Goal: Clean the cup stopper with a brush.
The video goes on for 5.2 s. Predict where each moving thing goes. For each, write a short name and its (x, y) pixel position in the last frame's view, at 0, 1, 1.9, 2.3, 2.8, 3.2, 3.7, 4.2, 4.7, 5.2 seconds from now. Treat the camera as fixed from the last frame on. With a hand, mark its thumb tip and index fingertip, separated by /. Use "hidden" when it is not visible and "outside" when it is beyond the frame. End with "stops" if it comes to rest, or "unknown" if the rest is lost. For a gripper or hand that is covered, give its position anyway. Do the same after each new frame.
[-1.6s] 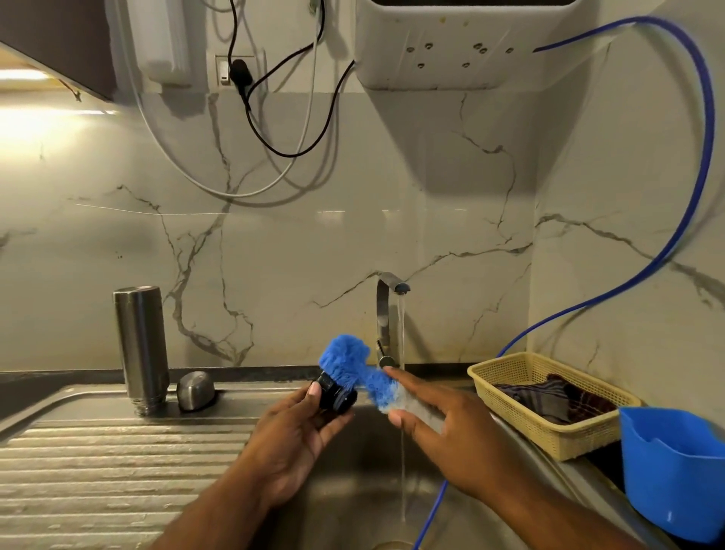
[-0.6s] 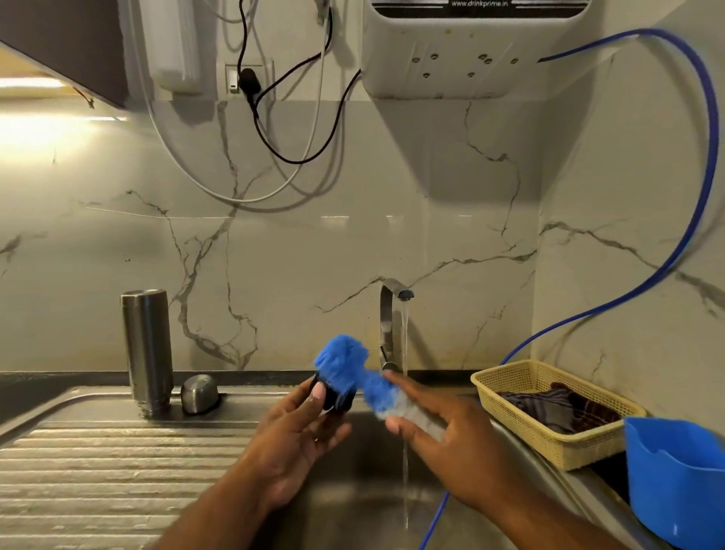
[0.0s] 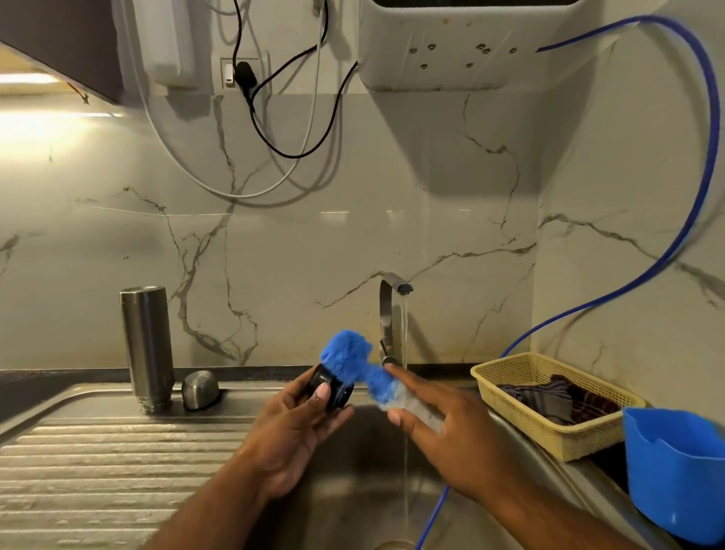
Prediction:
black cup stopper: (332, 388) (339, 379) (324, 382) (325, 379) (330, 391) (334, 400) (324, 403) (332, 402) (322, 414) (331, 391)
blue and white bottle brush: (412, 405) (422, 395) (409, 404) (410, 404) (403, 421) (413, 405) (413, 412) (418, 406) (410, 415) (421, 403)
left hand: (329, 394)/(333, 370) (331, 396)/(339, 364) (316, 369)/(321, 363) (312, 375)/(332, 365) (344, 409)/(338, 383) (353, 426)/(339, 383) (347, 420)/(337, 380) (352, 422)/(338, 383) (352, 425)/(337, 385) (349, 412)/(338, 377)
right hand: (390, 410)/(390, 357) (401, 402)/(399, 351) (390, 407)/(388, 356) (389, 410)/(387, 358) (386, 428)/(375, 372) (392, 414)/(384, 362) (392, 418)/(384, 365) (395, 415)/(384, 364) (392, 421)/(379, 372) (402, 407)/(395, 358)

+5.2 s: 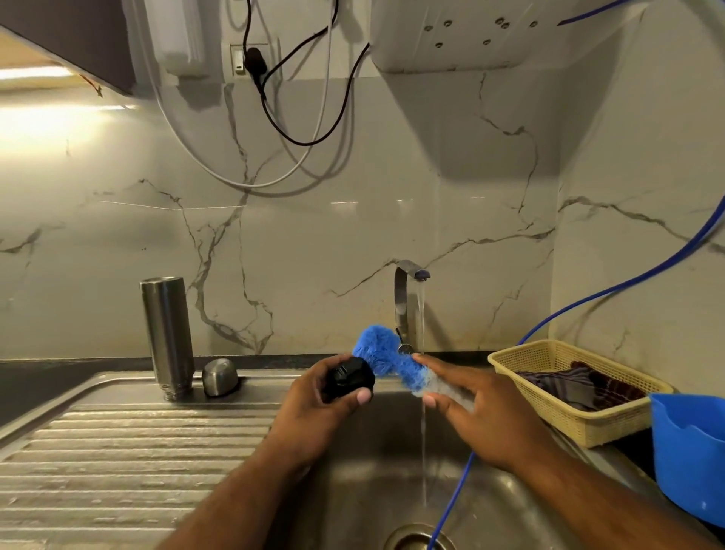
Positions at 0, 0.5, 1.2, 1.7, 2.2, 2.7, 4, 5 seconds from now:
black cup stopper: (350, 378) (345, 361) (354, 379) (348, 371) (348, 376) (345, 377) (311, 363) (358, 367)
blue and white bottle brush: (442, 389) (436, 383) (433, 387) (433, 389) (428, 393) (427, 393) (398, 410) (414, 410)
left hand: (369, 398)/(357, 364) (342, 363)/(353, 356) (352, 372)/(360, 356) (339, 363)/(351, 352) (346, 363)/(354, 353) (348, 368)/(357, 356) (284, 346)/(322, 356) (369, 390)/(350, 353)
right hand: (422, 392)/(415, 344) (417, 388)/(413, 339) (411, 392)/(405, 344) (412, 392)/(410, 340) (408, 396)/(405, 345) (405, 396)/(401, 345) (377, 414)/(379, 357) (399, 394)/(388, 398)

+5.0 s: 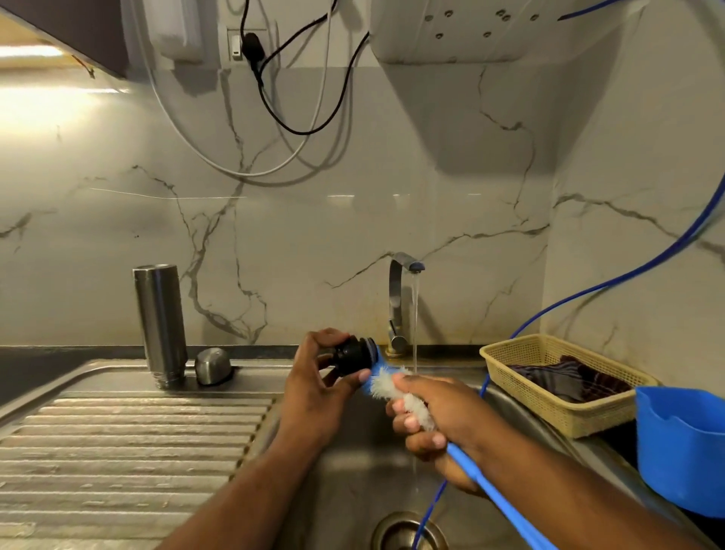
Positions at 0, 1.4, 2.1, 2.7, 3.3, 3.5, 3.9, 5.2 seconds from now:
black cup stopper: (351, 356) (353, 365) (327, 370) (324, 362) (321, 362) (325, 361) (329, 357) (345, 370)
blue and white bottle brush: (406, 399) (407, 387) (386, 405) (402, 392) (395, 398) (397, 397) (396, 394) (407, 395)
left hand: (362, 379)/(343, 343) (360, 387)/(359, 347) (319, 352)/(334, 351) (303, 338)/(330, 354) (298, 336)/(329, 360) (299, 334)/(333, 361) (304, 333)/(327, 347) (359, 368)/(350, 357)
right hand: (391, 383)/(381, 387) (388, 385)/(387, 332) (367, 407)/(344, 353) (388, 395)/(373, 337) (382, 401)/(364, 343) (380, 400)/(364, 343) (378, 395)/(365, 339) (393, 390)/(392, 336)

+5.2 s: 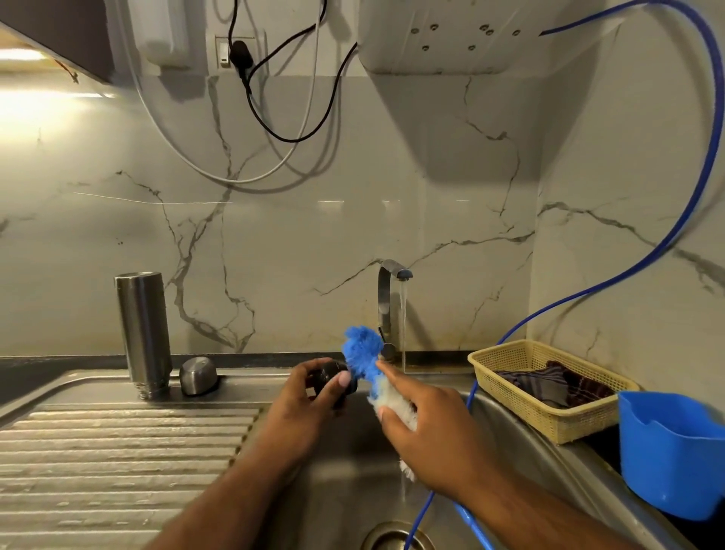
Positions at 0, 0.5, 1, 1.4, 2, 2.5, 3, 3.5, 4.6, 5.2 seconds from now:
black cup stopper: (332, 379) (322, 384) (314, 375) (303, 386) (320, 398) (335, 408) (291, 374) (327, 386) (320, 394) (321, 399)
blue and white bottle brush: (394, 404) (392, 407) (394, 400) (375, 415) (367, 431) (363, 402) (375, 418) (380, 405) (359, 409) (363, 413)
left hand: (347, 377)/(338, 366) (354, 404)/(331, 366) (334, 393)/(320, 364) (326, 397)/(321, 364) (308, 403)/(295, 385) (361, 422)/(345, 408) (321, 398)/(310, 371) (358, 409)/(346, 385) (347, 408)/(344, 392) (344, 411)/(340, 387)
right hand: (380, 399)/(379, 344) (373, 407)/(363, 348) (378, 401)/(360, 349) (363, 414)/(342, 365) (357, 434)/(328, 389) (352, 415)/(326, 366) (361, 419)/(342, 372) (358, 403)/(342, 354) (339, 409)/(319, 362) (344, 413)/(322, 366)

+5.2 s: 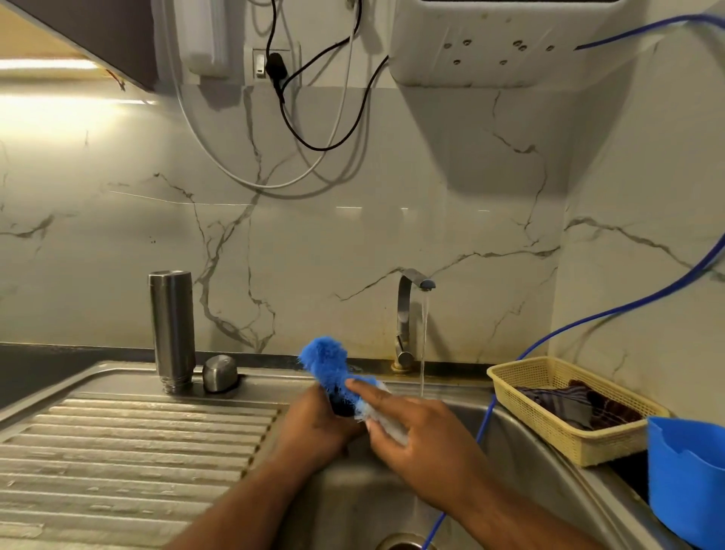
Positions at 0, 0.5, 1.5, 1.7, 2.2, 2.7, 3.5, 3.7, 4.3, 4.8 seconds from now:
black cup stopper: (341, 404) (331, 388) (349, 391) (349, 398) (319, 395) (347, 408) (359, 400) (378, 409) (458, 467) (455, 468)
blue and white bottle brush: (385, 421) (406, 422) (405, 416) (402, 415) (396, 439) (390, 426) (445, 391) (507, 391) outside outside
left hand: (364, 418)/(361, 393) (365, 400)/(338, 373) (378, 414)/(370, 389) (371, 416)/(356, 395) (339, 404)/(325, 390) (365, 421)/(352, 405) (394, 405)/(371, 414) (418, 422)/(389, 412) (505, 503)/(463, 475) (501, 498)/(462, 469)
right hand: (365, 420)/(347, 372) (390, 417)/(374, 366) (384, 413)/(373, 364) (378, 412)/(361, 367) (379, 439)/(358, 386) (371, 421)/(350, 370) (428, 395)/(434, 336) (511, 404)/(476, 357) outside outside/(646, 376)

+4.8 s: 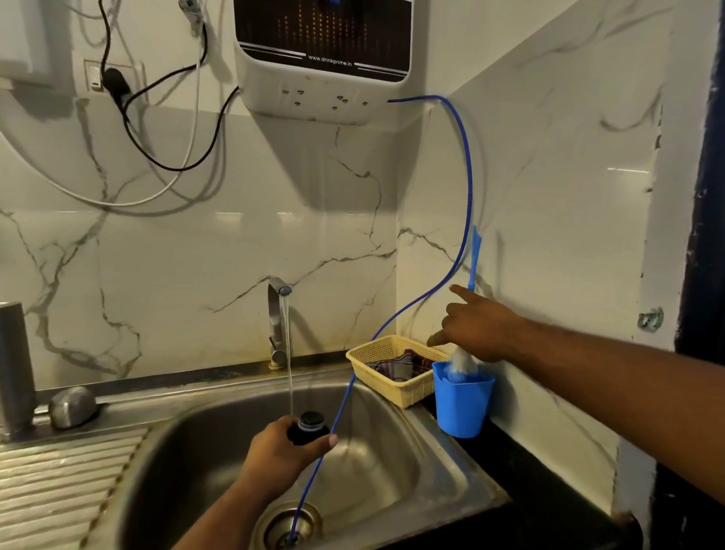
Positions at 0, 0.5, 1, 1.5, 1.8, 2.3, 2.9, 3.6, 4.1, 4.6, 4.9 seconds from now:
black cup stopper: (307, 429) (287, 415) (274, 397) (285, 390) (277, 386) (284, 386) (284, 384) (285, 389) (278, 384) (278, 391) (275, 395)
left hand: (337, 439)/(314, 429) (316, 420)/(294, 414) (263, 430)/(255, 407) (296, 390)/(296, 371) (286, 397)/(276, 365) (283, 385)/(282, 367) (289, 387)/(284, 361) (290, 385)/(291, 362) (287, 395)/(280, 362) (288, 404)/(285, 374) (278, 406)/(279, 371)
right hand: (467, 337)/(427, 337) (398, 351)/(373, 324) (257, 403)/(272, 394) (288, 376)/(275, 387) (293, 376)/(279, 386) (299, 373)/(279, 389) (301, 364)/(280, 392) (295, 368)/(287, 375) (284, 365)/(277, 376) (284, 367)/(278, 384) (278, 371)/(278, 388)

